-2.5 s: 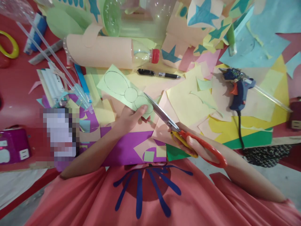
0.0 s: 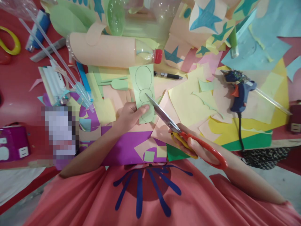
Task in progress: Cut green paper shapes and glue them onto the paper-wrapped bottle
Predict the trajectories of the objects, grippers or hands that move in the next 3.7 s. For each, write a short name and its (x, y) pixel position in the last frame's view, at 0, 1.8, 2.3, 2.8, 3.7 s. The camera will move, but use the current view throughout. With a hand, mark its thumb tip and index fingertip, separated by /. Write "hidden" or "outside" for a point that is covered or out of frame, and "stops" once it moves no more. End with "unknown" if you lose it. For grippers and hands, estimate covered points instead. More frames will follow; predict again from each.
scissors with red and yellow handles: (181, 134) hidden (181, 130) (172, 129) (179, 130)
light green paper with drawn propeller shape: (144, 95) (147, 98) (147, 100) (144, 101) (147, 99)
left hand: (150, 107)/(143, 118) (148, 103)/(139, 112) (155, 106)/(147, 116) (157, 109)/(150, 120) (161, 110)/(150, 118)

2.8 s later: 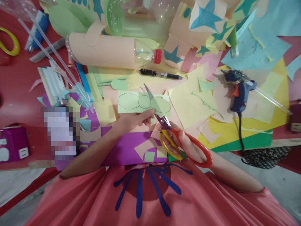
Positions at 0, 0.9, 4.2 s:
scissors with red and yellow handles: (172, 129) (179, 130) (177, 132)
light green paper with drawn propeller shape: (144, 102) (147, 100) (150, 110)
left hand: (157, 109)/(150, 120) (161, 111)/(150, 118) (152, 105)/(147, 112)
right hand: (180, 130)/(167, 140) (179, 132)/(165, 132) (187, 132)/(166, 139)

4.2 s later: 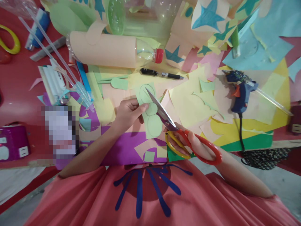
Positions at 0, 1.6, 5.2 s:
scissors with red and yellow handles: (178, 132) (177, 132) (171, 130)
light green paper with drawn propeller shape: (150, 110) (152, 111) (131, 105)
right hand: (187, 132)/(167, 139) (179, 139)/(165, 139) (177, 131)/(162, 134)

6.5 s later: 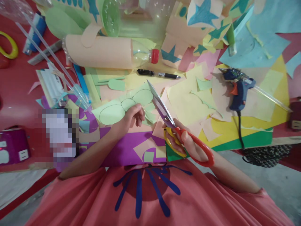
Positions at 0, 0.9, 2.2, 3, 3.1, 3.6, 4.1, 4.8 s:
light green paper with drawn propeller shape: (127, 105) (124, 94) (128, 95) (129, 92) (131, 93) (134, 95) (135, 93) (136, 93)
left hand: (141, 105)/(136, 117) (139, 97)/(136, 112) (145, 102)/(141, 116) (145, 99)/(138, 115) (146, 101)/(140, 116) (149, 104)/(141, 119) (146, 103)/(138, 117) (143, 101)/(136, 116)
right hand: (181, 133)/(166, 135) (181, 138)/(166, 135) (181, 138)/(165, 137) (183, 140)/(165, 138) (183, 139)/(165, 138) (183, 136)/(165, 137) (181, 137)/(164, 137) (182, 141)/(167, 139)

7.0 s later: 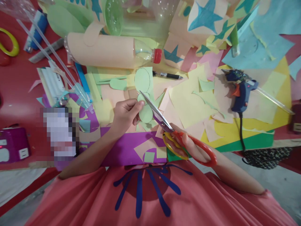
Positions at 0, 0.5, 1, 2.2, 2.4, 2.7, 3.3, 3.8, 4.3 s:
light green paper with drawn propeller shape: (144, 97) (142, 100) (142, 102) stops
left hand: (148, 102)/(137, 118) (144, 106)/(141, 116) (149, 109)/(148, 117) (144, 104)/(142, 118) (145, 103)/(140, 117) (147, 106)/(142, 121) (145, 106)/(139, 120) (144, 102)/(138, 115) (143, 100)/(139, 109)

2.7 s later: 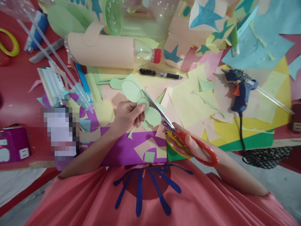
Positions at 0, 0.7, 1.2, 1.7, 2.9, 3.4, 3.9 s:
light green paper with drawn propeller shape: (142, 104) (143, 105) (142, 104) (142, 103) (146, 110) (150, 109) (153, 107)
left hand: (147, 106)/(142, 120) (145, 106)/(140, 119) (144, 102)/(138, 115) (143, 100)/(139, 109) (145, 106)/(141, 114) (150, 104)/(143, 117) (152, 106)/(144, 115)

